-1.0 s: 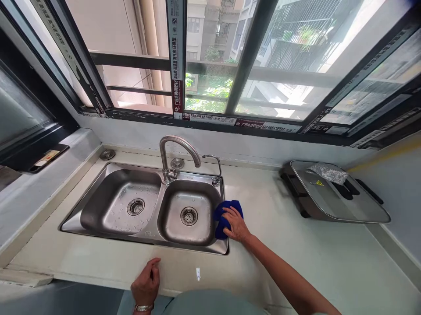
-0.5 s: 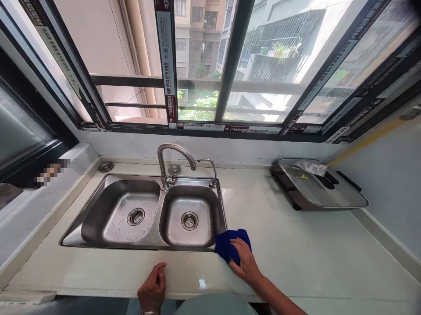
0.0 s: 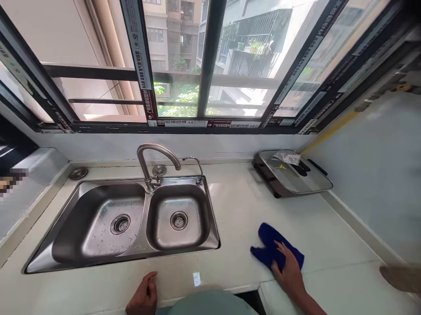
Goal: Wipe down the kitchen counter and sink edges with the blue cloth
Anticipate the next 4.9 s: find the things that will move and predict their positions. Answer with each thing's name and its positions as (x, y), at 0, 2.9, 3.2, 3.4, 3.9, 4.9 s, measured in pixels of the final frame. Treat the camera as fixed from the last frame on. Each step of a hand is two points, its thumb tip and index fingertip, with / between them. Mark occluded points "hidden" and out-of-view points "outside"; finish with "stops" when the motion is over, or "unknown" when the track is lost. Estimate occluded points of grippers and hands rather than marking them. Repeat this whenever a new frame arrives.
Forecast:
blue cloth: (276, 249) (229, 213) (231, 239) (226, 250) (214, 259) (141, 244)
right hand: (273, 263)/(275, 247) (221, 221)/(223, 210) (221, 249)/(223, 236) (212, 258)/(215, 243) (252, 284)/(247, 273) (248, 271)/(247, 267)

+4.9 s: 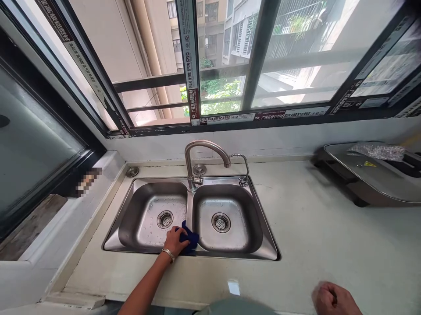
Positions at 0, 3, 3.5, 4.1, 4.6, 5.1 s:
blue cloth: (188, 238) (191, 186) (191, 187) (191, 225) (181, 243) (219, 246)
left hand: (187, 243)/(186, 236) (196, 184)/(184, 178) (194, 187)/(181, 183) (193, 227)/(186, 212) (190, 247)/(189, 240) (233, 252)/(228, 244)

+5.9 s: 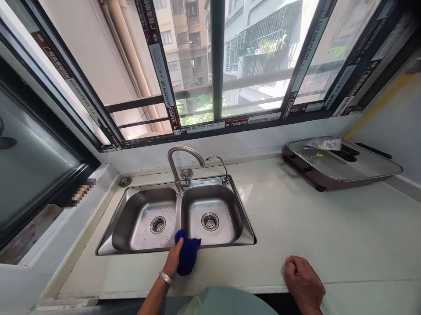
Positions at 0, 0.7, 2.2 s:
blue cloth: (187, 252) (232, 239) (312, 208)
left hand: (183, 242)/(190, 239) (224, 232)/(229, 227) (267, 199)/(275, 194)
right hand: (292, 265)/(288, 265) (239, 264)/(237, 247) (341, 233)/(331, 218)

